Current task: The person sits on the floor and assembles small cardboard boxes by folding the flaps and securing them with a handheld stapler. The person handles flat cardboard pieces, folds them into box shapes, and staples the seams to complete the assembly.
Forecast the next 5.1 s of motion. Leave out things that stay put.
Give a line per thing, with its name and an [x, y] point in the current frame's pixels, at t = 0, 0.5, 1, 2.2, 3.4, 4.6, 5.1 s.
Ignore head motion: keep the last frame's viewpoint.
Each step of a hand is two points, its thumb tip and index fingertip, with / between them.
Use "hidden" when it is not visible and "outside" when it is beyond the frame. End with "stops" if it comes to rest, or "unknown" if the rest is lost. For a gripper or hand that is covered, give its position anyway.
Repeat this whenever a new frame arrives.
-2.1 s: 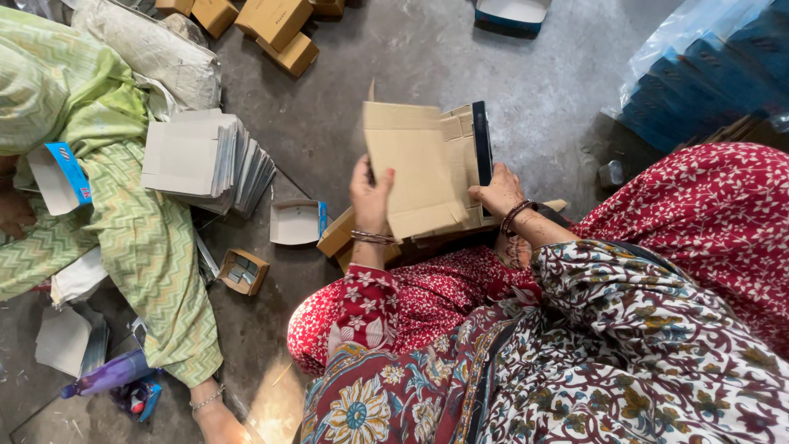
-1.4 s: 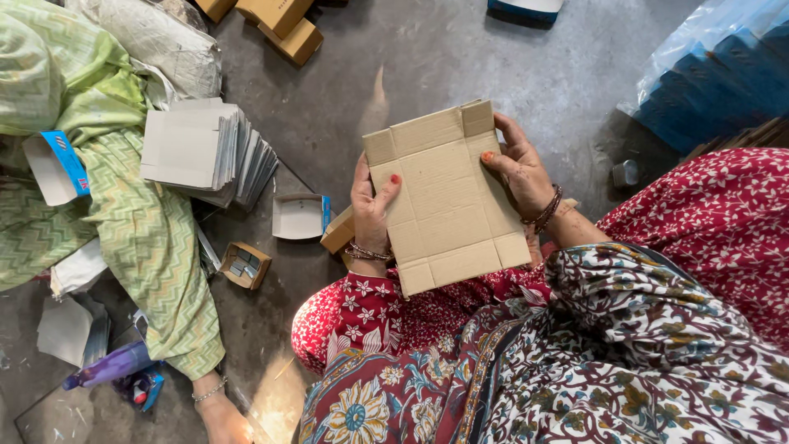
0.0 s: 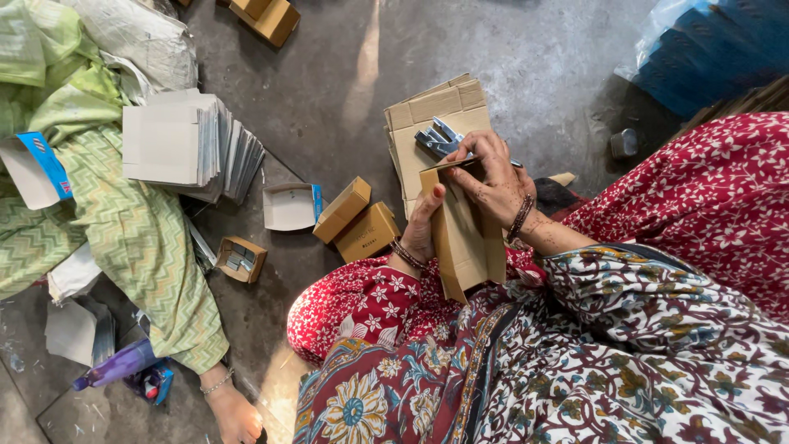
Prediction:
metal plier stapler: [449, 142] [456, 155] [449, 195] [435, 239] [438, 151] stops
brown cardboard box blank: [462, 229] [389, 199] [364, 201] [379, 204] [423, 193] [435, 214] [451, 228]
left hand: [433, 184]/[453, 157] [337, 192]/[355, 142] [376, 220]/[359, 167] [394, 231]/[386, 187] [385, 204]/[378, 151] [415, 187]/[420, 153] [422, 181]/[459, 172]
right hand: [452, 171]/[460, 158] [475, 195]/[481, 142] [487, 227]/[443, 214] [461, 289]/[438, 269] [470, 161]/[463, 144] [440, 204]/[452, 187] [454, 180]/[467, 171]

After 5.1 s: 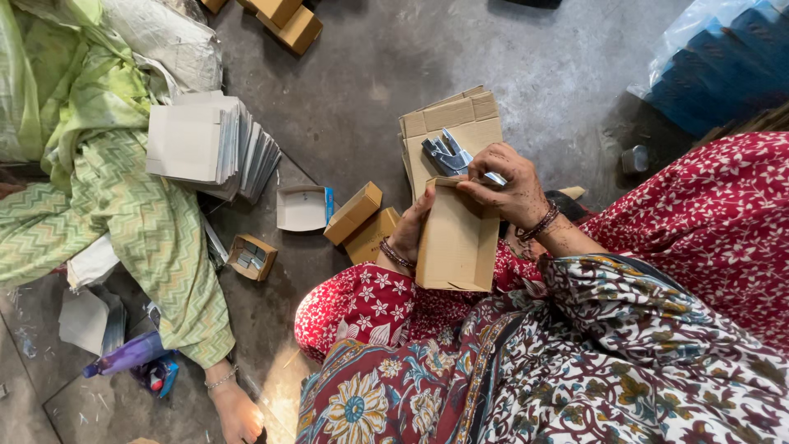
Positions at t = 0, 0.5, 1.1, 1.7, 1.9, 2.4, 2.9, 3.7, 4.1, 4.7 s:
metal plier stapler: [455, 157] [456, 169] [463, 215] [467, 219] [461, 222] [448, 247] [454, 227] [506, 154] stops
brown cardboard box blank: [457, 234] [406, 203] [386, 207] [396, 209] [395, 211] [399, 211] [384, 200] [354, 217] stops
brown cardboard box blank: [454, 138] [454, 138] [454, 138] [454, 138] [454, 138] [454, 138] [454, 138] [454, 138] [438, 167] [439, 203]
left hand: [430, 186]/[467, 179] [365, 190]/[390, 152] [386, 236]/[380, 181] [411, 243]/[408, 191] [413, 243]/[412, 191] [407, 244]/[410, 188] [404, 215]/[392, 179] [444, 187]/[423, 164] [448, 186]/[428, 164] [450, 179]/[417, 137]
right hand: [462, 186]/[475, 178] [469, 211]/[477, 158] [505, 251]/[463, 247] [486, 265]/[470, 256] [476, 268]/[471, 268] [472, 295]/[450, 278] [468, 267]/[452, 245] [487, 191]/[504, 161] [486, 194]/[504, 159] [489, 192]/[499, 163]

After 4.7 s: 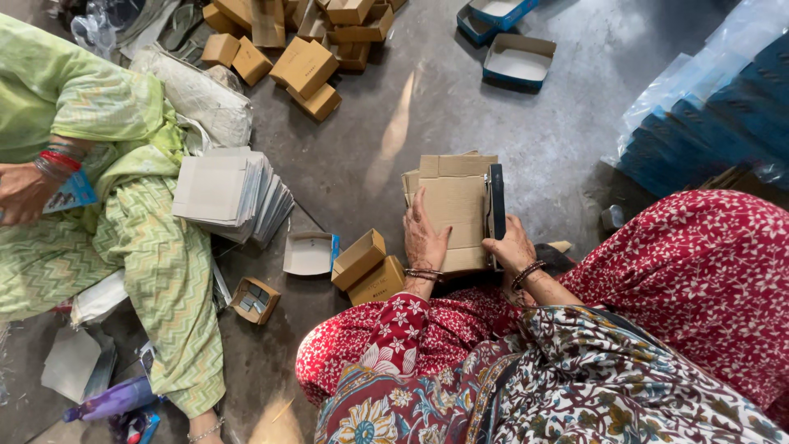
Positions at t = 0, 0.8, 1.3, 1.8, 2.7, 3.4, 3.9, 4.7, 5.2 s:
metal plier stapler: [496, 207] hidden hidden hidden [433, 208] [446, 219] [451, 218] [442, 246] [443, 258]
brown cardboard box blank: [456, 212] [438, 237] [431, 277] [444, 287] [453, 296] [354, 271] [324, 255] [361, 246] [375, 247]
left hand: [450, 228]/[421, 189] [403, 220]/[410, 215] [383, 231]/[375, 217] [395, 234]/[418, 229] [417, 244]/[442, 219] [338, 237]/[351, 191] [337, 249]/[337, 200] [397, 275]/[381, 222] [410, 282]/[397, 230]
right hand: [485, 242]/[493, 217] [492, 194]/[481, 184] [462, 192]/[451, 168] [474, 225]/[457, 203] [444, 226]/[447, 215] [458, 237]/[457, 199] [456, 233]/[467, 224] [469, 279]/[438, 264] [451, 300]/[453, 303]

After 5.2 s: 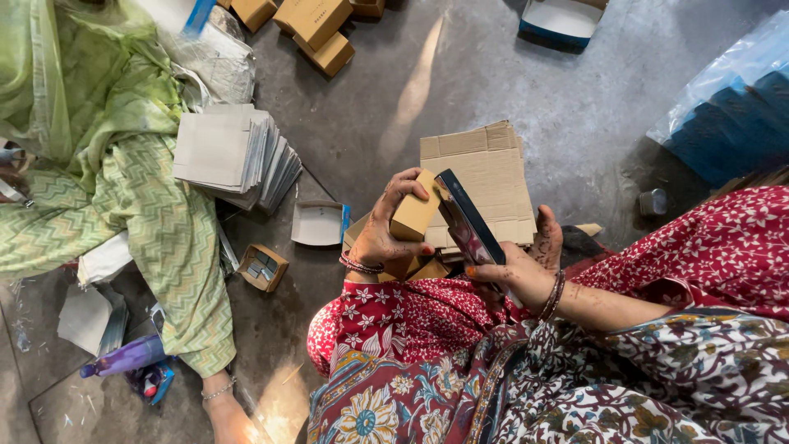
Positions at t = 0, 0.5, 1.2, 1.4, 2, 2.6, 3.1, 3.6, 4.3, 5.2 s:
metal plier stapler: [470, 227] [457, 251] [458, 244] [467, 195] [491, 191] stops
brown cardboard box blank: [412, 216] [405, 215] [399, 202] [380, 188] [440, 179] [468, 218] [463, 212] [470, 221] [465, 243] [444, 235]
left hand: [434, 251]/[423, 195] [421, 245]/[414, 188] [418, 238]/[400, 170] [404, 222]/[357, 142] [392, 227]/[360, 144] [449, 209]/[441, 166] [433, 202]/[447, 172] [438, 209]/[453, 185] [439, 196]/[452, 178] [396, 200]/[439, 177]
right hand: [476, 271]/[476, 275] [483, 303]/[457, 280] [470, 280]/[455, 240] [479, 234]/[490, 185] [498, 180]/[489, 164] [489, 198]/[470, 196] [516, 170]/[490, 165] [487, 200]/[489, 172] [474, 202]/[489, 195] [495, 171]/[494, 146]

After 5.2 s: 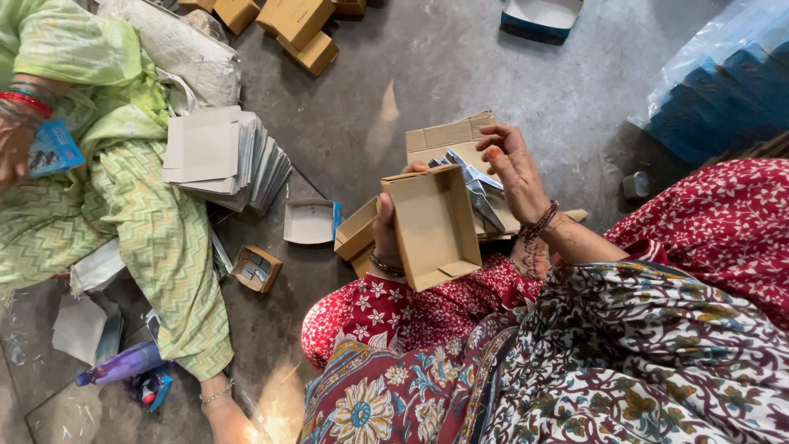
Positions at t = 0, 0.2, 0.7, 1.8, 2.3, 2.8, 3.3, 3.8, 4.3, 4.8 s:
metal plier stapler: [475, 187] [461, 177] [463, 193] [464, 231] [454, 260] [452, 252] [505, 163] [511, 165] hidden hidden
brown cardboard box blank: [433, 227] [403, 215] [372, 213] [398, 215] [392, 223] [397, 218] [350, 233] stops
brown cardboard box blank: [459, 154] [459, 154] [459, 154] [459, 154] [459, 154] [459, 154] [459, 154] [445, 194] [370, 201] [415, 237]
left hand: [382, 195]/[425, 170] [354, 201]/[388, 164] [368, 247]/[369, 188] [406, 257]/[405, 211] [403, 253]/[405, 204] [410, 245]/[410, 198] [442, 205]/[424, 195] [447, 185]/[420, 157] [370, 187]/[367, 156] [391, 183]/[381, 164]
right hand: [480, 162]/[478, 138] [479, 209]/[483, 162] [491, 215]/[464, 216] [483, 277]/[481, 279] [495, 311]/[460, 285] [463, 297]/[465, 294] [491, 203]/[506, 183] [493, 199]/[507, 178] [485, 197]/[497, 165] [491, 148]/[483, 122]

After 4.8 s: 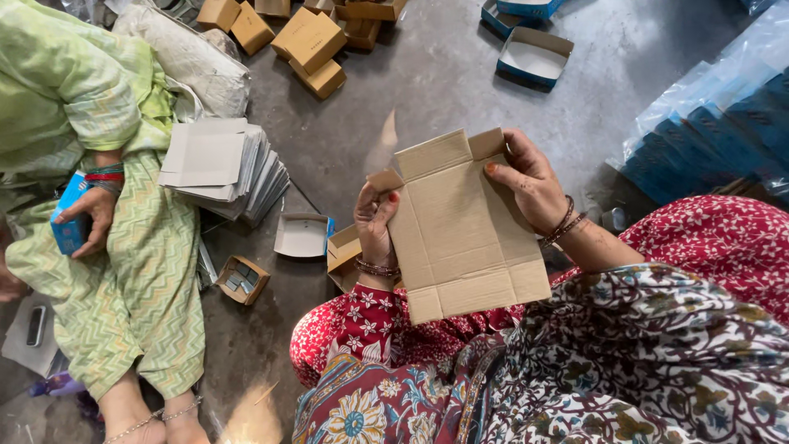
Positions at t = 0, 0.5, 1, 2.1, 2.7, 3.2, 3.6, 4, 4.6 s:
metal plier stapler: hidden hidden [468, 173] [471, 196] [460, 228] [458, 245] [446, 264] [451, 203] [498, 244]
brown cardboard box blank: [460, 224] [470, 237] [484, 246] [383, 202] [414, 204] [412, 209] [412, 208] [380, 186] [455, 205]
left hand: [393, 198]/[384, 179] [414, 196]/[433, 193] [434, 210]/[440, 181] [389, 243]/[380, 190] [411, 254]/[407, 210] [417, 254]/[412, 211] [412, 255]/[409, 211] [385, 215]/[351, 164] [394, 246]/[384, 173]
right hand: [491, 169]/[485, 145] [485, 201]/[472, 175] [465, 200]/[466, 190] [496, 222]/[457, 219] [489, 274]/[461, 264] [475, 298]/[451, 280] [462, 311]/[460, 300] [461, 243]/[464, 197] [493, 185]/[483, 181]

